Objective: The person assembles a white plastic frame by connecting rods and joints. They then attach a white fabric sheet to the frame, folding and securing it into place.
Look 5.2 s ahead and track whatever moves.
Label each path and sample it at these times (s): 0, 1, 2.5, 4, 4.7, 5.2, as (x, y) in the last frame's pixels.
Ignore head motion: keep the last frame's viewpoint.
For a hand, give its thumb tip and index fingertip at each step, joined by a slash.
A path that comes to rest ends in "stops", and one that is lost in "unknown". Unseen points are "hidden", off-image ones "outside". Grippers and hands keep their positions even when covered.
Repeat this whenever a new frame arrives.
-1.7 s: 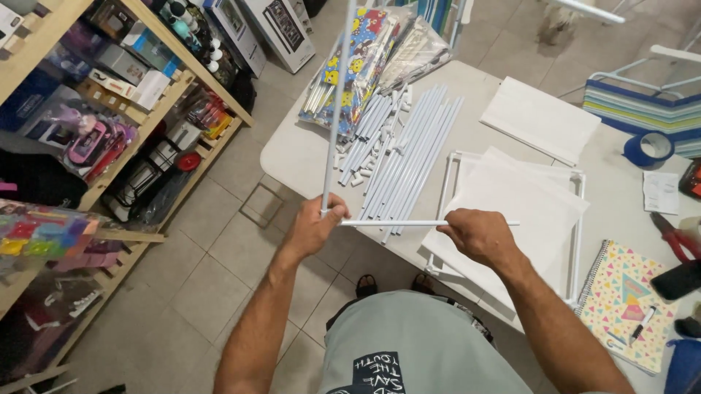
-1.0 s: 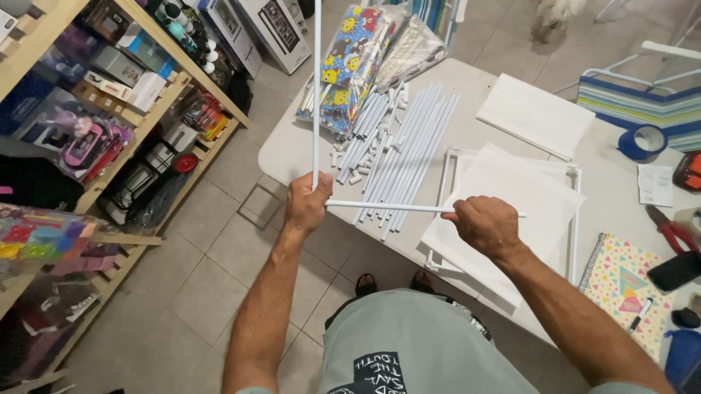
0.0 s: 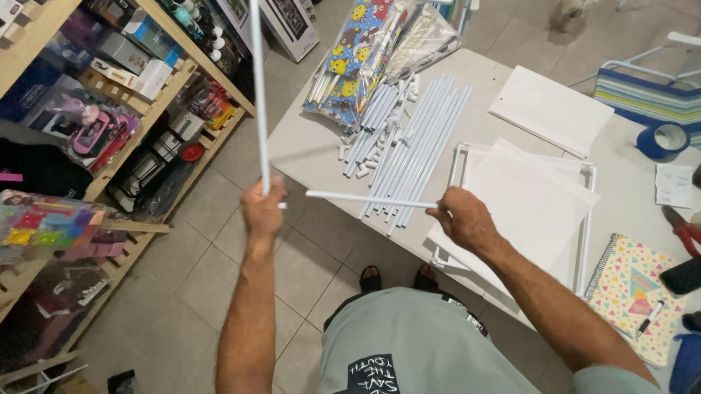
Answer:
white plastic rod: (396, 202) (431, 181) hidden hidden hidden hidden
white plastic rod: (261, 96) (311, 224) (289, 274) hidden (281, 265) (250, 287)
white plastic corner joint: (279, 205) hidden (237, 256) (300, 280) (357, 263) hidden
white plastic corner joint: hidden (349, 168) hidden hidden (213, 257) (173, 289)
left hand: (275, 181)/(281, 197) (287, 278)/(274, 289) (228, 254)/(246, 248) (299, 283)/(302, 266) (341, 272)/(333, 275) (328, 292)/(305, 296)
right hand: (432, 209)/(446, 209) (434, 169)/(434, 193) (335, 283)/(349, 294) (336, 249)/(339, 246) (337, 276)/(350, 264) (322, 302)/(326, 308)

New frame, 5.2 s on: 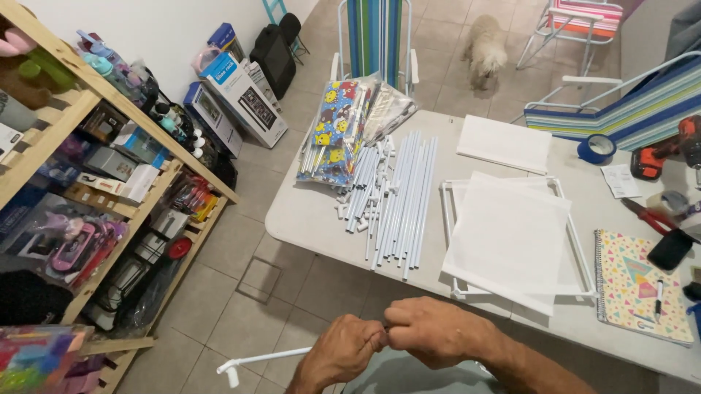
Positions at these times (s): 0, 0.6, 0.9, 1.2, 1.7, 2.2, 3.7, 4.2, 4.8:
white plastic rod: (307, 350) (368, 258) (377, 246) (348, 296) (291, 308) (303, 362) (282, 269) (314, 208) (392, 242)
white plastic corner joint: (229, 371) (321, 175) (369, 164) (353, 270) (397, 302) (397, 316) (362, 196) hidden hidden
left hand: (388, 333)/(363, 347) (411, 333)/(405, 337) (354, 307)/(367, 296) (334, 294)/(354, 283) (381, 296)/(371, 309) (372, 322)/(365, 336) (293, 247)/(296, 255) (296, 176)/(306, 180) (395, 247)/(391, 248)
right hand: (395, 337)/(401, 342) (369, 278)/(361, 280) (364, 287)/(378, 291) (360, 323)/(361, 307) (382, 313)/(388, 316) (396, 318)/(407, 308) (357, 198)/(375, 193) (347, 238)/(349, 244) (399, 290)/(407, 291)

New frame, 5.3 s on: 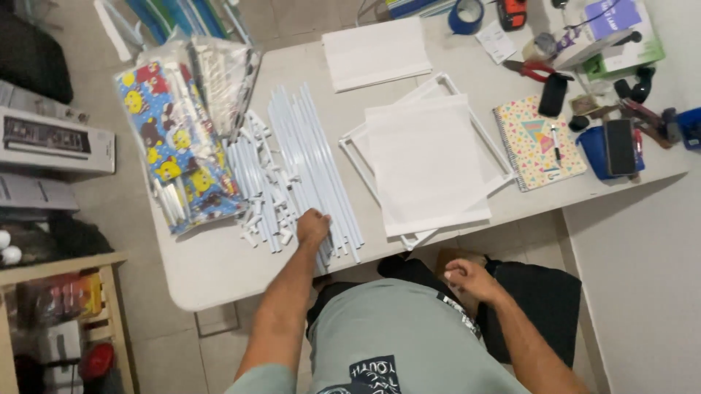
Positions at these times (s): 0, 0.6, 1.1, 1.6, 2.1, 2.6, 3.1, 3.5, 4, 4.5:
white fabric sheet: (427, 164) (427, 164) (425, 176) (421, 202) (441, 195) (455, 192) (460, 189) (448, 191) (465, 166) (481, 189)
left hand: (326, 215)/(321, 218) (402, 270)/(401, 273) (446, 206)/(428, 208) (429, 228)/(404, 217) (469, 199)/(453, 189) (487, 214)/(479, 201) (460, 205)/(455, 201) (447, 204)/(442, 199) (533, 181)/(510, 167) (512, 194)/(502, 190)
right hand: (446, 272)/(444, 268) (494, 223)/(497, 221) (485, 232)/(478, 229) (492, 168)/(493, 163) (514, 214)/(497, 191) (504, 180)/(491, 153) (521, 182)/(516, 158) (513, 171)/(506, 166) (505, 174)/(485, 162) (526, 157)/(526, 128)

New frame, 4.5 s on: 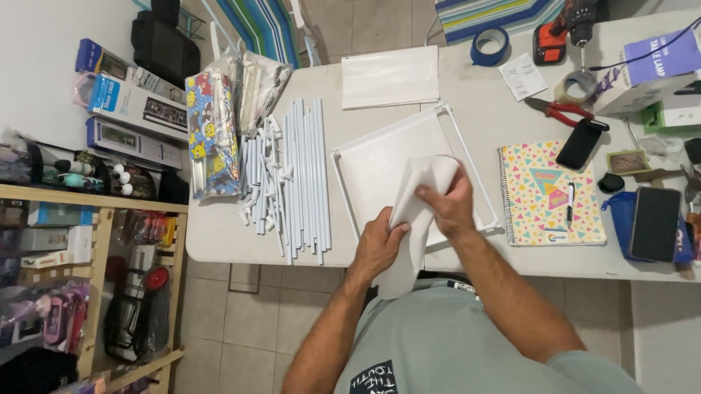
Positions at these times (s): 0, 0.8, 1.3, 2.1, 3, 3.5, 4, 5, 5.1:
white fabric sheet: (416, 219) (422, 233) (358, 258) outside (380, 74) stops
white rod frame with fabric panel: (414, 184) (414, 184) (414, 184) (414, 184) (414, 184) (403, 205) (335, 300) outside outside
white plastic rod: (472, 164) (472, 164) (472, 164) (472, 164) (472, 164) (460, 196) (427, 271) outside outside
white plastic corner joint: (445, 108) (445, 108) (445, 108) (445, 108) (445, 108) (415, 129) (373, 300) outside outside
white plastic corner joint: (497, 228) (497, 228) (497, 228) (497, 228) (497, 228) hidden hidden (373, 379) (372, 383)
left hand: (404, 226)/(401, 221) (343, 235)/(351, 232) (280, 254)/(287, 252) (245, 243)/(248, 240) (269, 235)/(274, 237) (300, 235)/(305, 230) (352, 321)/(354, 309) outside outside
right hand: (415, 192)/(434, 164) (472, 222)/(485, 207) (410, 245)/(412, 239) (465, 12)/(469, 14) (448, 102)/(452, 110) (408, 133)/(401, 126) (360, 319)/(359, 311) outside outside

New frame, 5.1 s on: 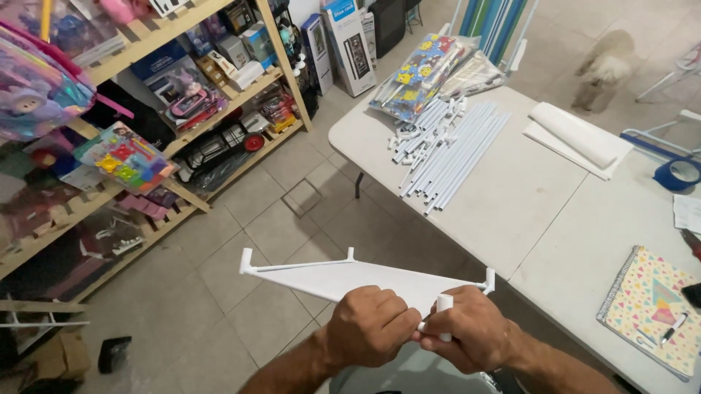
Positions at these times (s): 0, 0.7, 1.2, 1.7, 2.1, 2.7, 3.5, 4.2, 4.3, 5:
white rod frame with fabric panel: (370, 285) (314, 275) (302, 256) (289, 267) (347, 219) (380, 188) (368, 295) (365, 244) (369, 235) (588, 165)
white plastic rod: (471, 293) hidden hidden (469, 324) (488, 275) (464, 234) (511, 228) (563, 221) (601, 195) outside
white plastic corner joint: (442, 310) hidden hidden hidden hidden hidden hidden (617, 119) (692, 56) outside
white plastic corner joint: (490, 280) (465, 264) (446, 251) (419, 282) (438, 337) (358, 319) (451, 312) (481, 341) (497, 331) (660, 368)
left hand: (422, 333)/(406, 322) (434, 316)/(400, 318) (416, 315)/(402, 324) (370, 311)/(347, 285) (409, 239)/(434, 209) (345, 332)/(363, 295) (440, 292)/(407, 296) (498, 319)/(464, 300) (518, 308)/(483, 289) (695, 105)/(665, 99)
right hand: (421, 338)/(431, 331) (420, 343)/(459, 322) (444, 354)/(474, 351) (519, 390)/(461, 325) (488, 164)/(494, 173) (557, 131)/(545, 142) (447, 318)/(439, 303) (525, 326)/(538, 333) (549, 315)/(558, 320) outside

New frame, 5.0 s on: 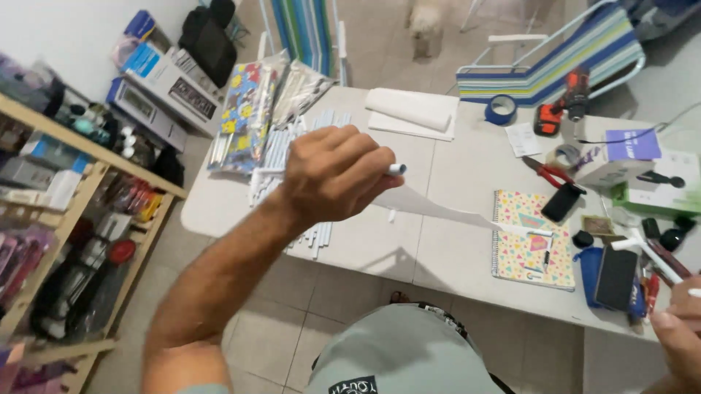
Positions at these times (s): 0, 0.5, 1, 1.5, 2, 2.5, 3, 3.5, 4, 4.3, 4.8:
white rod frame with fabric panel: (394, 197) (448, 206) (444, 198) stops
white plastic rod: (663, 266) (623, 238) (439, 196) (258, 274) (172, 325) outside (145, 247) (146, 246) (102, 270) (84, 271) (33, 315)
white plastic corner joint: (631, 240) (607, 211) (371, 243) (161, 272) (67, 318) (142, 243) (194, 191) (229, 211) (209, 258) (192, 239) (292, 151)
white plastic corner joint: (543, 347) (631, 277) (479, 201) (358, 256) (228, 318) (363, 121) (295, 194) hidden hidden hidden hidden
left hand: (403, 181)/(385, 168) (415, 267)/(413, 267) (428, 217)/(421, 205) (298, 268)/(307, 260) (211, 328)/(211, 333) (53, 304)/(44, 314) (134, 265)/(130, 262) (131, 271)/(145, 276) (112, 266)/(111, 263) (101, 267)/(96, 275) (34, 326)/(45, 347)
right hand: (653, 309)/(668, 315) (597, 298)/(607, 299) (479, 212)/(481, 200) (342, 269)/(350, 257) (227, 327)/(240, 326) (344, 132)/(350, 133) (290, 189)/(301, 189) (214, 208)/(222, 214) (192, 256)/(208, 261) (177, 247)/(203, 243) (280, 152)/(294, 156)

